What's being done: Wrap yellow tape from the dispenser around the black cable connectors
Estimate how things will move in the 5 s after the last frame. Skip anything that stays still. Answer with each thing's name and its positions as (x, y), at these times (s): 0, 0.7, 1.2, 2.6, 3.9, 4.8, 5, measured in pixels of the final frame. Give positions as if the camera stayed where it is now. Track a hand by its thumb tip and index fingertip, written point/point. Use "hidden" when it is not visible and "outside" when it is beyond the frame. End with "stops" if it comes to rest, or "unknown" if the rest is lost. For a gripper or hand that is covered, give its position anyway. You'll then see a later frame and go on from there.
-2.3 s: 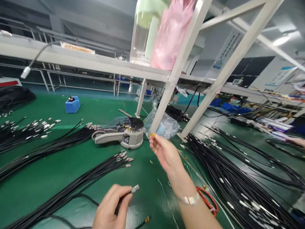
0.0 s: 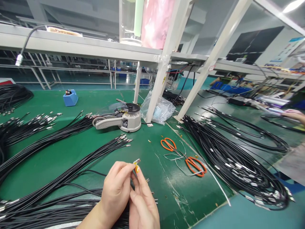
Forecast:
black cable with metal connector: (135, 163) (136, 164) (137, 163) (137, 169) (138, 172) (146, 182) (146, 182)
black cable with metal connector: hidden hidden hidden (134, 146) (134, 146) (138, 153) (136, 151)
piece of yellow tape: (137, 168) (136, 168) (136, 165) (135, 170) (137, 172) (146, 182) (146, 182)
left hand: (129, 171)/(138, 167) (127, 171)/(137, 162) (132, 170)/(138, 164) (139, 169)/(132, 179) (139, 172)/(135, 182) (141, 162)/(141, 169) (135, 152)/(136, 154)
right hand: (133, 188)/(136, 170) (135, 187)/(137, 170) (137, 166)/(136, 173) (139, 173)/(137, 179) (141, 170)/(138, 170) (154, 189)/(155, 197) (157, 154)/(156, 159)

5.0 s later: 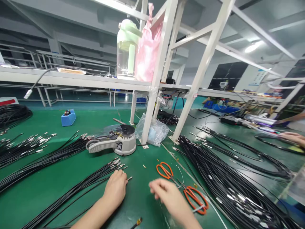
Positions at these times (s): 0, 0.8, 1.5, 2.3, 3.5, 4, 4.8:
black cable with metal connector: (129, 179) (124, 175) (128, 192) (129, 192) (125, 191) (129, 196) (130, 202)
piece of yellow tape: hidden (141, 135) (129, 199) (129, 199) (122, 190) (127, 197) (128, 204)
left hand: (127, 180)/(129, 183) (125, 178)/(125, 179) (120, 200)/(127, 203) (120, 205)/(130, 195) (123, 197)/(123, 207) (122, 202)/(126, 201) (129, 204)/(125, 218)
right hand: (150, 183)/(149, 190) (144, 137)/(139, 137) outside/(129, 208) outside/(128, 206) (133, 210)/(131, 217) (131, 204)/(130, 210) (130, 209)/(129, 220)

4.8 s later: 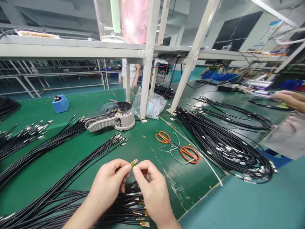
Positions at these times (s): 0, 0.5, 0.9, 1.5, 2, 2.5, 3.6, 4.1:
black cable with metal connector: (134, 163) (134, 163) (132, 169) (138, 166) (148, 179) (141, 172) stops
black cable with metal connector: hidden hidden hidden hidden hidden (123, 143) (124, 132) (126, 132)
piece of yellow tape: (132, 164) (133, 164) (132, 169) (137, 167) (140, 170) (142, 172) stops
left hand: (133, 164)/(131, 174) (135, 165)/(131, 174) (132, 169)/(131, 181) (136, 168)/(133, 177) (148, 180)/(146, 191) (121, 143)/(125, 146) (122, 133)/(125, 134) (123, 134)/(127, 132)
right hand: (134, 167)/(134, 174) (135, 166)/(135, 173) (134, 168)/(135, 174) (142, 162)/(140, 164) (148, 176)/(152, 183) (154, 157)/(154, 162) (131, 99)/(132, 100) (142, 134)/(139, 129)

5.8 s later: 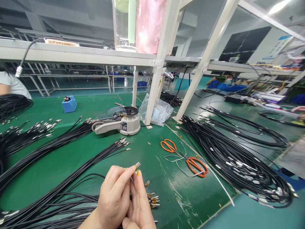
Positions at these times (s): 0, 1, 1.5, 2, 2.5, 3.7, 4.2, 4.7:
black cable with metal connector: (136, 165) (137, 169) (138, 171) (138, 172) (138, 172) (144, 180) (156, 191) hidden
piece of yellow tape: hidden (137, 173) (138, 174) (137, 173) (137, 173) (143, 180) hidden hidden
left hand: (128, 177)/(138, 167) (131, 173)/(134, 169) (133, 174)/(135, 181) (137, 173)/(135, 183) (136, 172)/(136, 183) (143, 182)/(137, 192) (155, 191)/(153, 204) (125, 150)/(129, 151)

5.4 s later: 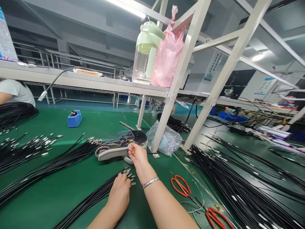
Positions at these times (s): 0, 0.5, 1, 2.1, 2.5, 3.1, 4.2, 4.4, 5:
black cable with metal connector: (132, 184) (141, 193) outside outside outside outside outside outside outside
piece of yellow tape: (130, 146) (160, 221) outside outside outside hidden outside outside outside
left hand: (127, 182)/(131, 188) (136, 191)/(140, 191) outside outside/(147, 209) outside outside outside outside outside
right hand: (132, 139)/(131, 140) (165, 211)/(156, 221) outside outside outside outside outside outside outside

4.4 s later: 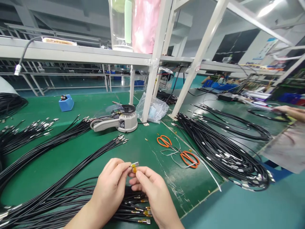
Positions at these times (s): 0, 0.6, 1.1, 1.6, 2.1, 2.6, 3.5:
black cable with metal connector: (134, 165) (133, 164) (133, 166) (132, 166) (133, 168) (132, 185) (141, 176)
piece of yellow tape: (134, 169) (133, 166) (133, 169) (132, 167) (132, 169) (132, 185) (140, 176)
left hand: (126, 168)/(133, 167) (128, 168)/(131, 168) (131, 167)/(129, 176) (133, 165)/(130, 177) (133, 169)/(129, 183) (132, 183)/(127, 199) (136, 176)/(139, 176)
right hand: (135, 169)/(131, 170) (133, 167)/(132, 172) (135, 170)/(132, 175) (135, 168)/(132, 174) (133, 169)/(133, 176) (130, 184)/(131, 184) (144, 170)/(144, 173)

